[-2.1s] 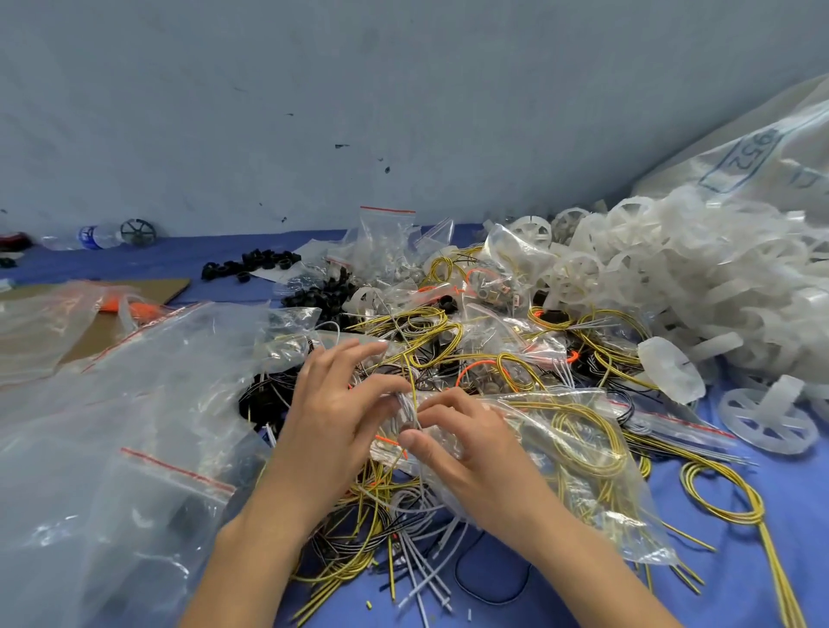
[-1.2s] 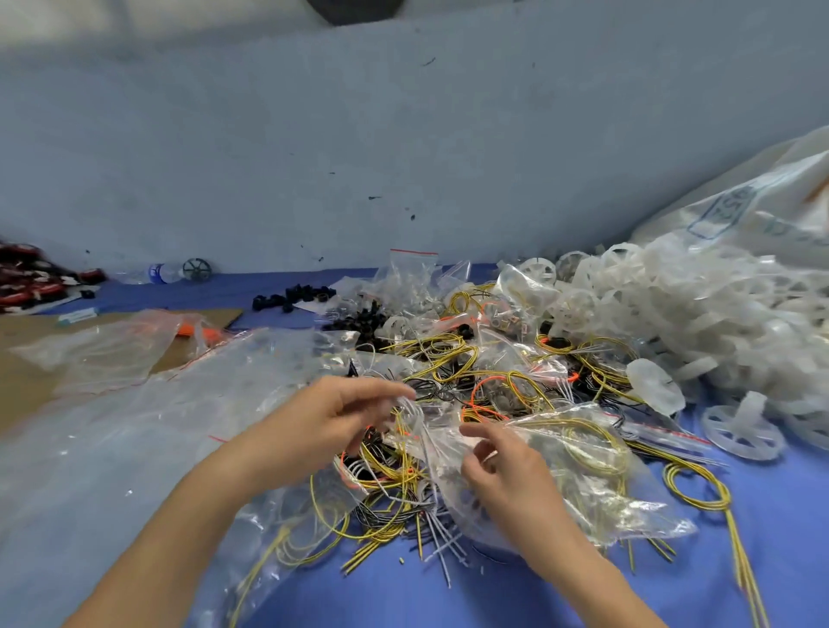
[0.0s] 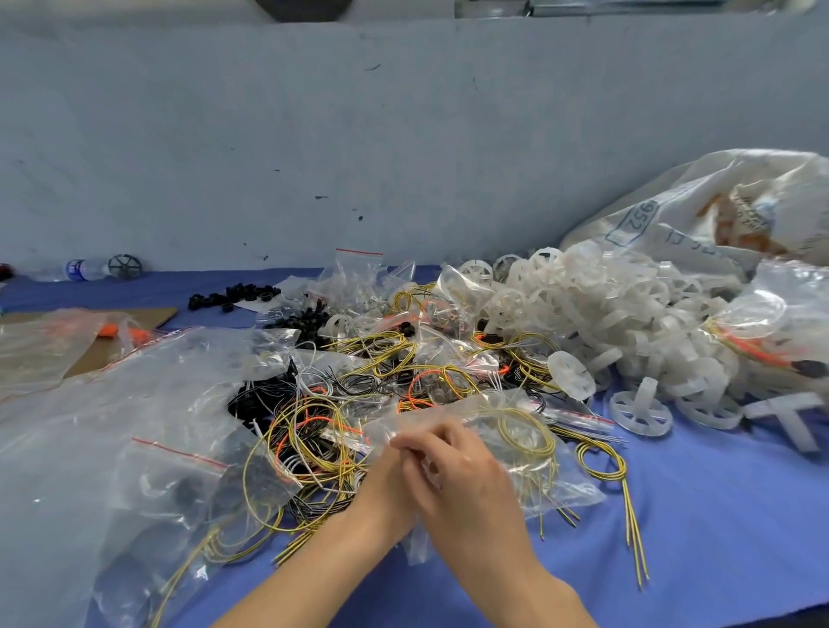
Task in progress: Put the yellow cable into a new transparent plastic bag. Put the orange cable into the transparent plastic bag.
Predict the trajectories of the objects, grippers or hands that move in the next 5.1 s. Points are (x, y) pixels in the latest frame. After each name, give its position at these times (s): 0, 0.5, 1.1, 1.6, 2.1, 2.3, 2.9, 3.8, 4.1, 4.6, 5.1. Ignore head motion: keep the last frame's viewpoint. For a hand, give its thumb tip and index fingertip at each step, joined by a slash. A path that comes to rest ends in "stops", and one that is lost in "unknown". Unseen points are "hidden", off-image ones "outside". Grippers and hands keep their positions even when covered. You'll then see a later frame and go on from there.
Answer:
transparent zip bag: (512, 460) (521, 456) (517, 461) (509, 470) (510, 471) (511, 472) (467, 435) (532, 468) (540, 460) (515, 456) (518, 454)
right hand: (402, 456)/(387, 445) (395, 450)/(382, 439) (419, 433)/(408, 420) (423, 434)/(411, 426) (423, 431)/(410, 424) (427, 429)/(415, 420) (479, 395)/(469, 381) (417, 440)/(402, 427) (441, 431)/(429, 418) (422, 417)/(413, 405) (428, 423)/(418, 412)

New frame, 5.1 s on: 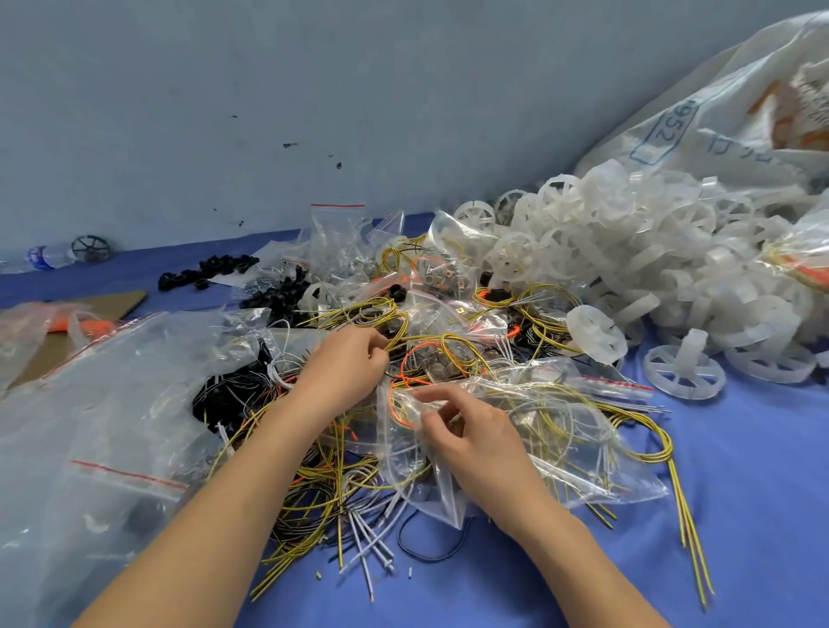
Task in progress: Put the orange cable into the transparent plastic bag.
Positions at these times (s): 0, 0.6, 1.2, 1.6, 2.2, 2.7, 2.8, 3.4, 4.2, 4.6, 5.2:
transparent zip bag: (538, 440) (545, 439) (580, 382) (570, 381) (583, 383) (542, 385) (517, 390) (516, 422) (546, 417) (540, 417) (527, 425)
small orange cable coil: (494, 298) (494, 298) (494, 298) (494, 298) (493, 296) (484, 279) (443, 258) (379, 392) (517, 391) (532, 404) (560, 430)
left hand: (378, 347)/(386, 343) (373, 352)/(384, 342) (441, 353)/(452, 349) (417, 376)/(425, 369) (505, 335)/(505, 328) (475, 261)/(478, 285) (426, 248)/(444, 264) (358, 377)/(373, 384) (465, 399)/(491, 408) unknown
right hand: (425, 411)/(412, 398) (445, 386)/(431, 378) (642, 381)/(641, 355) (637, 378)/(637, 355) (648, 392)/(640, 379) (612, 374)/(600, 356) (576, 368)/(564, 353) (423, 370)/(409, 372) (429, 371)/(418, 347) (426, 374)/(408, 350) (425, 381)/(406, 369)

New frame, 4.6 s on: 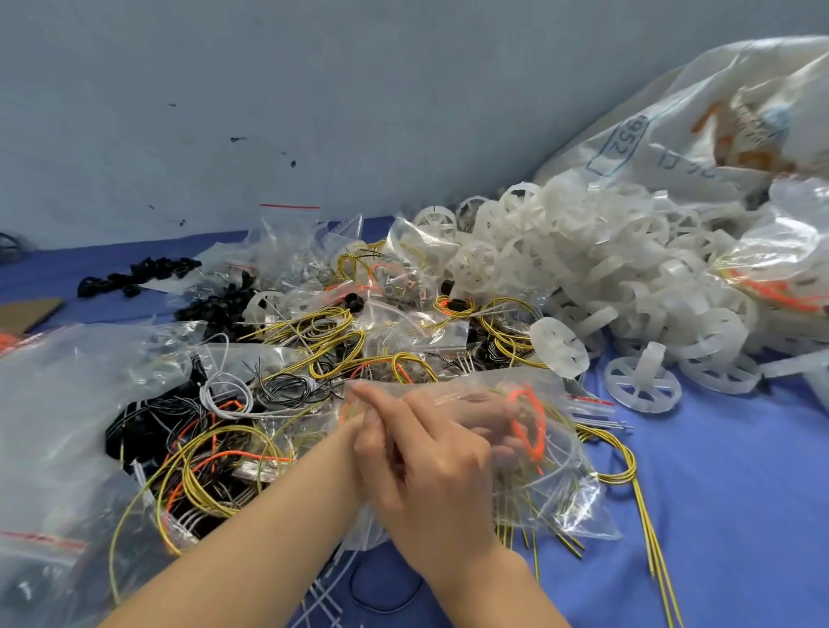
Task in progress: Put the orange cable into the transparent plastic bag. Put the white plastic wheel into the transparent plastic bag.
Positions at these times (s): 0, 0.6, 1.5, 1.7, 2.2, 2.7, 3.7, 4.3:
transparent zip bag: (505, 453) (491, 459) (475, 471) (422, 466) (417, 465) (417, 465) (473, 461) (482, 461)
small orange cable coil: (495, 426) (525, 456) (529, 460) (538, 455) (529, 455) (528, 457) (524, 460) (519, 463)
white plastic wheel: (560, 347) (560, 347) (560, 347) (560, 347) (553, 349) (454, 359) (242, 380) (364, 410)
right hand: (379, 404)/(359, 375) (379, 409)/(357, 395) (408, 396)/(375, 398) (456, 368)/(434, 358) (544, 371)/(562, 347) (442, 365)/(467, 384) (376, 460)/(326, 458) (391, 420)/(378, 426)

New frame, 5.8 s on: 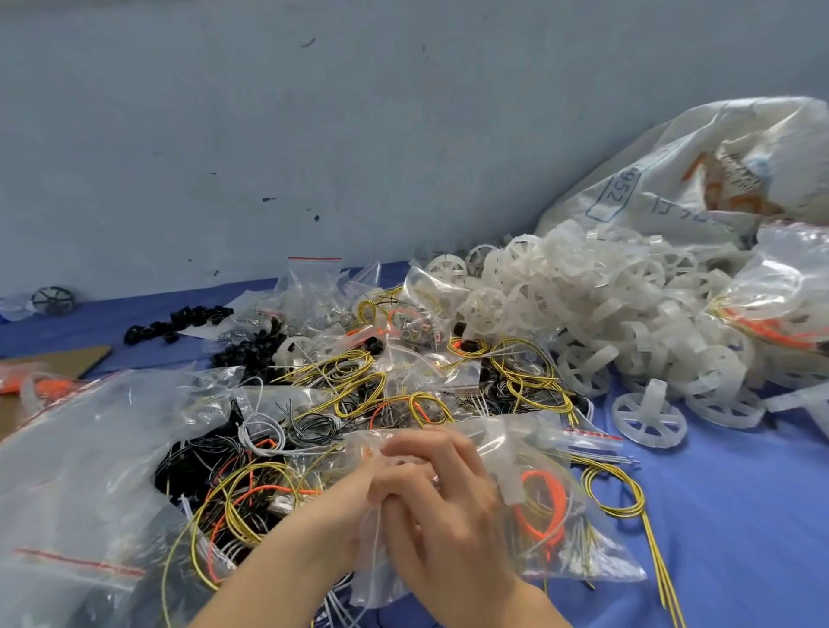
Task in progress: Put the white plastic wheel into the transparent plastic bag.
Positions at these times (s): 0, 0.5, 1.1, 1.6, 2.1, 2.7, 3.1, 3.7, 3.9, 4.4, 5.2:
transparent zip bag: (512, 505) (494, 421) (444, 439) (433, 436) (430, 435) (444, 421) (444, 421) (444, 421) (436, 420) (459, 409) (448, 407)
small orange cable coil: (540, 508) (517, 434) (500, 423) (498, 430) (496, 430) (497, 429) (497, 429) (497, 429) (495, 430) (494, 426) (490, 423)
white plastic wheel: hidden hidden (488, 412) (479, 424) (477, 423) (475, 420) (475, 420) (475, 420) (475, 419) (476, 413) (472, 405)
white plastic wheel: (649, 418) (649, 418) (649, 418) (649, 418) (647, 410) (552, 365) (426, 387) (277, 392) (287, 396) (341, 436) (410, 390)
right hand: (394, 464)/(376, 485) (418, 450)/(403, 468) (522, 398)/(512, 372) (590, 409)/(615, 379) (593, 400)/(618, 394) (513, 378)/(525, 358) (415, 421)/(422, 409) (321, 505)/(316, 481) (358, 470)/(362, 450) (409, 437)/(409, 405) (391, 428)/(375, 421)

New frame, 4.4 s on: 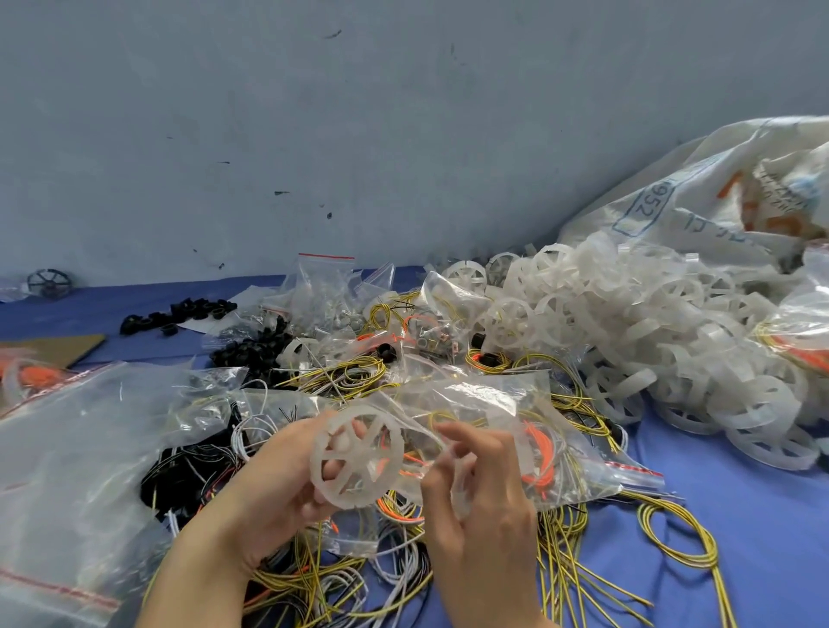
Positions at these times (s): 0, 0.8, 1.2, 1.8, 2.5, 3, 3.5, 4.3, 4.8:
transparent zip bag: (499, 434) (491, 433) (493, 452) (498, 457) (470, 463) (470, 467) (455, 507) (484, 522) (529, 527)
small orange cable coil: (536, 456) (538, 454) (538, 475) (555, 487) hidden hidden hidden hidden (607, 543)
white plastic wheel: (512, 438) (511, 430) (513, 459) hidden hidden hidden hidden hidden (568, 509)
white plastic wheel: (358, 454) (438, 405) (457, 414) (487, 426) (499, 439) (496, 457) hidden hidden (544, 496)
left hand: (363, 425)/(362, 451) (424, 442)/(452, 420) unknown
right hand: (437, 462)/(439, 425) (420, 452)/(401, 442) (390, 482)/(377, 479) (452, 456)/(435, 435) (528, 460)/(508, 413) (538, 454)/(525, 413) (477, 433)/(474, 381) (509, 428)/(503, 402) (425, 482)/(410, 452)

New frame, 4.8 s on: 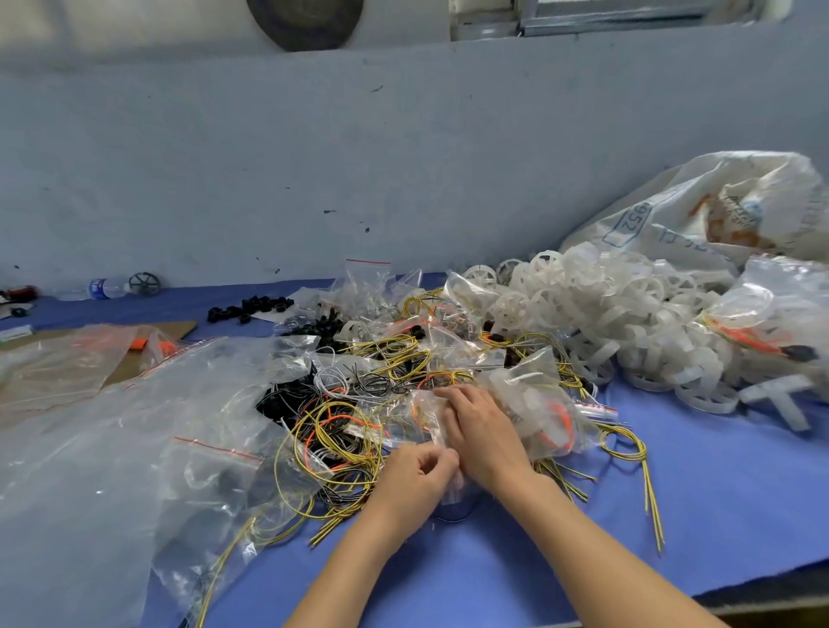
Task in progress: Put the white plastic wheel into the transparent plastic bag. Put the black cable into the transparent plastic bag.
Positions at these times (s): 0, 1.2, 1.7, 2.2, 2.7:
left hand: (452, 454)/(456, 492) (298, 376)/(311, 378) (274, 403)/(279, 393) (288, 408)/(287, 390) (287, 409)/(286, 405)
right hand: (446, 403)/(436, 388) (429, 401)/(421, 403) (431, 404)/(425, 407) (404, 432)/(412, 403) (447, 411)/(441, 398)

